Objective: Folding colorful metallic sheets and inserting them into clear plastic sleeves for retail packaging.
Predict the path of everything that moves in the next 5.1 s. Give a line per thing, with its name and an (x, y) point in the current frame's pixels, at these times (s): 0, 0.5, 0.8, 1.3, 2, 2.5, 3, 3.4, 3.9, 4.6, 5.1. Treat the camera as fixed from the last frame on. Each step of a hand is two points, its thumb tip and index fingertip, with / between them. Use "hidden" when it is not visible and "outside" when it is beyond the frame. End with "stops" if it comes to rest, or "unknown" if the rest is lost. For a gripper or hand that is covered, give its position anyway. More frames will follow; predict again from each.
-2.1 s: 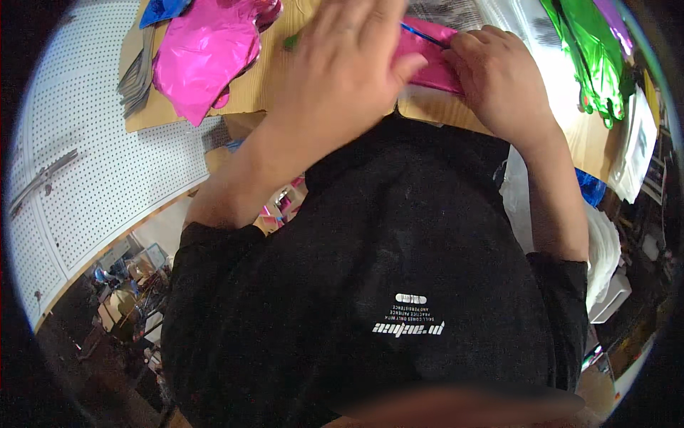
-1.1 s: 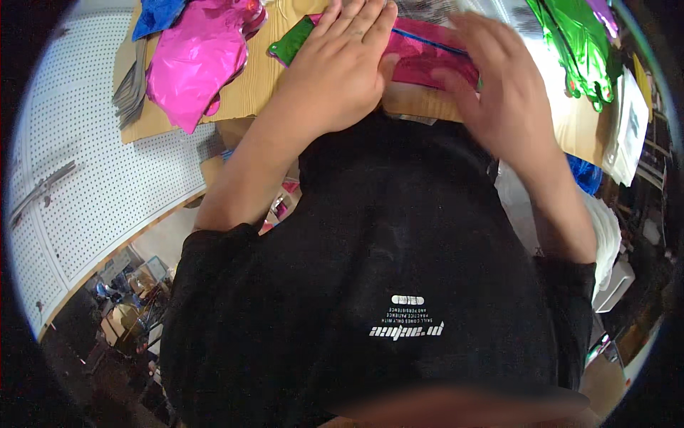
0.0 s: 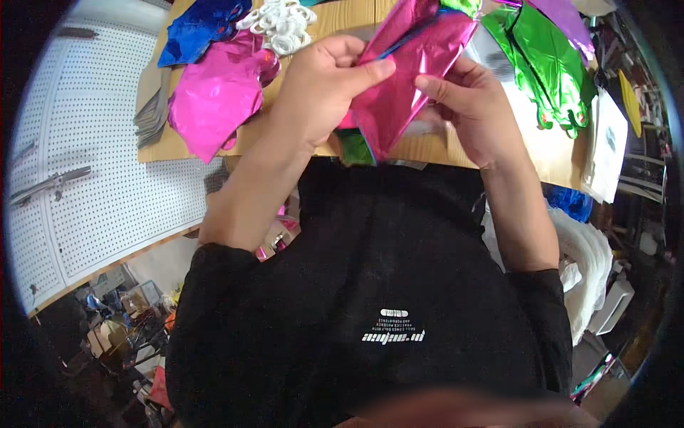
pink, blue and green foil sheet bundle: (402, 77) (406, 93) (409, 117) (409, 139) (410, 127) (415, 128) (415, 125) (409, 119) (403, 111) (394, 94) (393, 99)
left hand: (391, 64)/(388, 54) (395, 78)/(397, 71) (390, 88)/(395, 83) (358, 94)/(385, 91) (393, 88)/(400, 81) (387, 85)/(395, 76) (393, 80)/(396, 82) (387, 79)/(390, 80) (371, 62)/(376, 73) (380, 67)/(382, 61) (385, 102)/(379, 71)
right hand: (421, 81)/(417, 61) (426, 84)/(422, 67) (425, 92)/(425, 77) (435, 95)/(433, 98) (442, 91)/(442, 97) (446, 89)/(446, 96) (440, 97)/(436, 63) (428, 71)/(426, 65) (426, 58)/(420, 67) (413, 86)/(413, 77) (403, 99)/(403, 87)

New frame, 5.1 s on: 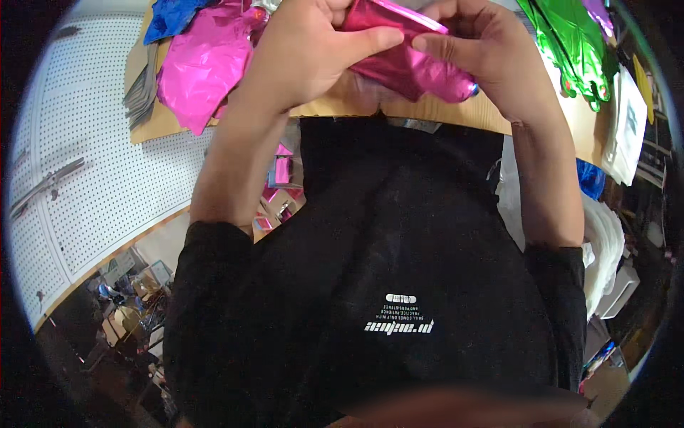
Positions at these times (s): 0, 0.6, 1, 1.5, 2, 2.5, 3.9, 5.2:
pink, blue and green foil sheet bundle: (404, 51) (412, 46) (411, 60) (415, 75) (418, 91) (422, 84) (421, 78) (394, 25)
left hand: (395, 54)/(386, 22) (396, 29)/(398, 19) (393, 23)/(399, 23) (398, 40)/(405, 30) (375, 53)/(402, 55) (378, 33)/(404, 17) (411, 47)/(412, 46) (368, 26)/(374, 22)
right hand: (416, 51)/(416, 38) (445, 30)/(453, 1) (445, 54)/(442, 32) (458, 56)/(454, 40) (461, 66)/(455, 59) (467, 63)/(465, 64) (448, 50)/(441, 36) (440, 53)/(442, 3)

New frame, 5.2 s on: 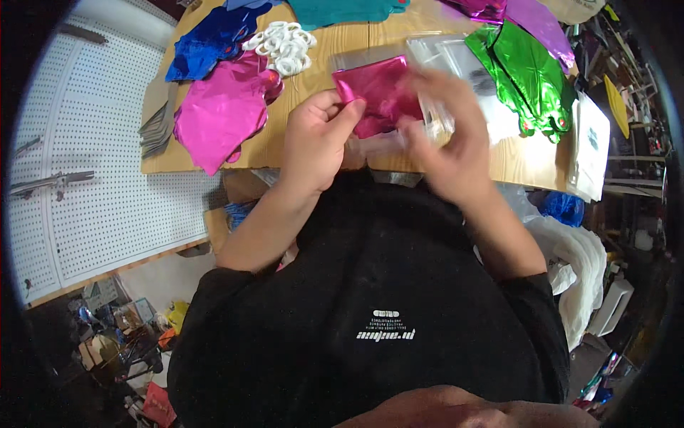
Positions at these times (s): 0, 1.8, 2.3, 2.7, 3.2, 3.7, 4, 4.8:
pink, blue and green foil sheet bundle: (378, 96) (327, 173) (261, 199) (249, 197) (244, 204) (265, 185) (311, 170) (348, 166)
cardboard backing card with blue flap: hidden hidden hidden (150, 116) (157, 116) (276, 132) (301, 147) (337, 159)
left hand: (359, 97)/(364, 94) (320, 182)/(312, 166) (259, 209)/(252, 200) (246, 208)/(240, 197) (240, 208)/(237, 197) (257, 188)/(253, 172) (305, 175)/(302, 165) (349, 166)/(345, 153)
right hand: (410, 118)/(411, 82) (405, 93)/(406, 79) (147, 109)/(156, 94) (156, 100)/(161, 96) (144, 96)/(142, 93) (333, 133)/(318, 138) (339, 159)/(334, 111) (366, 160)/(366, 145)

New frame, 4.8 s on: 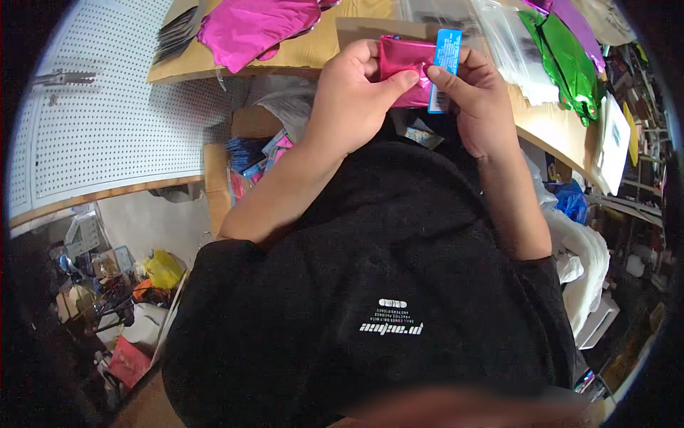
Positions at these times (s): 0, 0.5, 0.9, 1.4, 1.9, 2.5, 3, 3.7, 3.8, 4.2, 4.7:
pink, blue and green foil sheet bundle: (410, 73) (415, 67) (420, 70) (435, 76) (442, 80) (443, 90) (458, 92) (456, 95) (457, 96) (452, 98) (449, 101)
cardboard backing card with blue flap: (400, 62) (408, 61) (411, 63) (429, 70) (429, 74) (432, 81) (442, 81) (444, 85) (445, 87) (445, 91) (444, 92)
left hand: (413, 71)/(409, 59) (416, 58)/(413, 55) (419, 62)/(417, 57) (432, 73)/(409, 53) (420, 78)/(405, 49) (431, 101)/(415, 72) (397, 25)/(383, 6) outside outside (424, 67)/(425, 55) (421, 71)/(435, 62)
right hand: (432, 69)/(434, 56) (439, 68)/(442, 62) (451, 74)/(447, 61) (461, 81)/(461, 72) (472, 86)/(473, 78) (467, 102)/(467, 83) (481, 106)/(482, 84) (480, 108)/(482, 89) (479, 108)/(482, 90) (474, 109)/(481, 90) (471, 112)/(479, 93)

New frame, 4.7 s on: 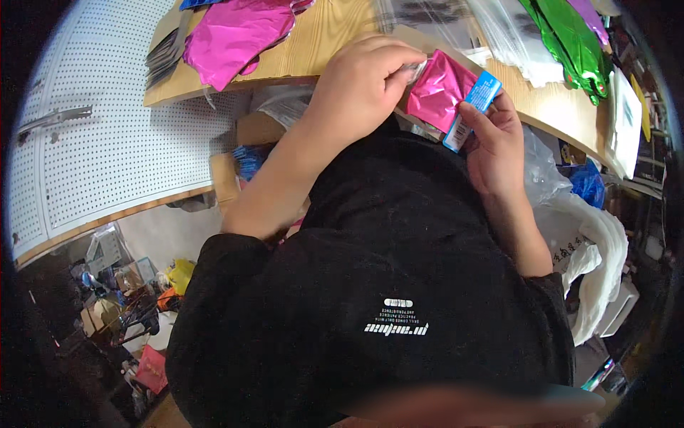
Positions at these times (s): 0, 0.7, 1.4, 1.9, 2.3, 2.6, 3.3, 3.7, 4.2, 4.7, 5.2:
pink, blue and green foil sheet bundle: (441, 92) (444, 93) (441, 92) (441, 102) (439, 121) (443, 128) (484, 145) (488, 144) (479, 145) (476, 140) (473, 142)
cardboard backing card with blue flap: (434, 83) (435, 85) (434, 85) (433, 90) (430, 108) (433, 115) (471, 132) (475, 133) (466, 133) stops
left hand: (404, 65)/(417, 53) (425, 86)/(430, 58) (432, 77)/(428, 35) (407, 65)/(365, 11) (426, 127)/(412, 84) (424, 129)/(411, 92) (401, 71)/(395, 33) (405, 82)/(407, 51) (410, 78)/(394, 47) (407, 74)/(400, 51) (410, 81)/(404, 60)
right hand: (466, 102)/(473, 80) (465, 105)/(473, 83) (461, 102)/(468, 80) (468, 114)/(472, 89) (461, 130)/(466, 104) (467, 136)/(470, 106) (504, 158)/(507, 131) (508, 158)/(510, 133) (499, 159)/(500, 135) (498, 153)/(498, 128) (495, 155)/(495, 130)

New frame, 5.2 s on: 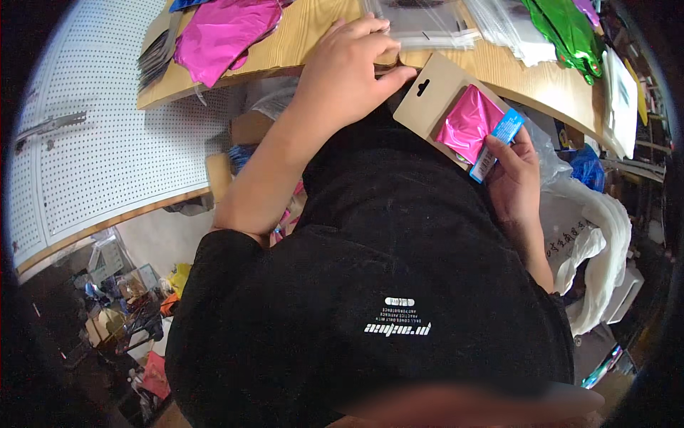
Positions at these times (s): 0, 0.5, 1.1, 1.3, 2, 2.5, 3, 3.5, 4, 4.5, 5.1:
pink, blue and green foil sheet bundle: (469, 125) (475, 122) (456, 109) (458, 112) (465, 112) (456, 102) (453, 91) (450, 88) (445, 82) (447, 72) (443, 56)
cardboard backing card with blue flap: (456, 114) (461, 112) (444, 101) (446, 104) (452, 103) (445, 92) (442, 80) (437, 76) (432, 71) (435, 63) (426, 44)
clear plastic sleeve: (421, 19) (416, 24) (408, 27) (406, 28) (396, 26) (359, 33) (340, 38) (333, 42) (341, 40) (362, 34) (371, 26)
left hand: (401, 65)/(394, 44) (391, 50)/(386, 39) (399, 58)/(392, 53) (398, 58)/(392, 55) (401, 61)/(396, 56) (412, 73)/(411, 69) (417, 69)/(418, 61) (417, 69)/(422, 58) (420, 71)/(425, 60) (417, 71)/(420, 60) (422, 67)/(386, 29)
right hand: (492, 137)/(490, 112) (498, 135)/(498, 114) (482, 120)/(481, 100) (483, 123)/(482, 102) (490, 122)/(491, 98) (481, 114)/(484, 90) (475, 103)/(482, 76) (471, 102)/(478, 81) (459, 94)/(467, 72) (463, 85)/(469, 66) (474, 74)/(485, 56)

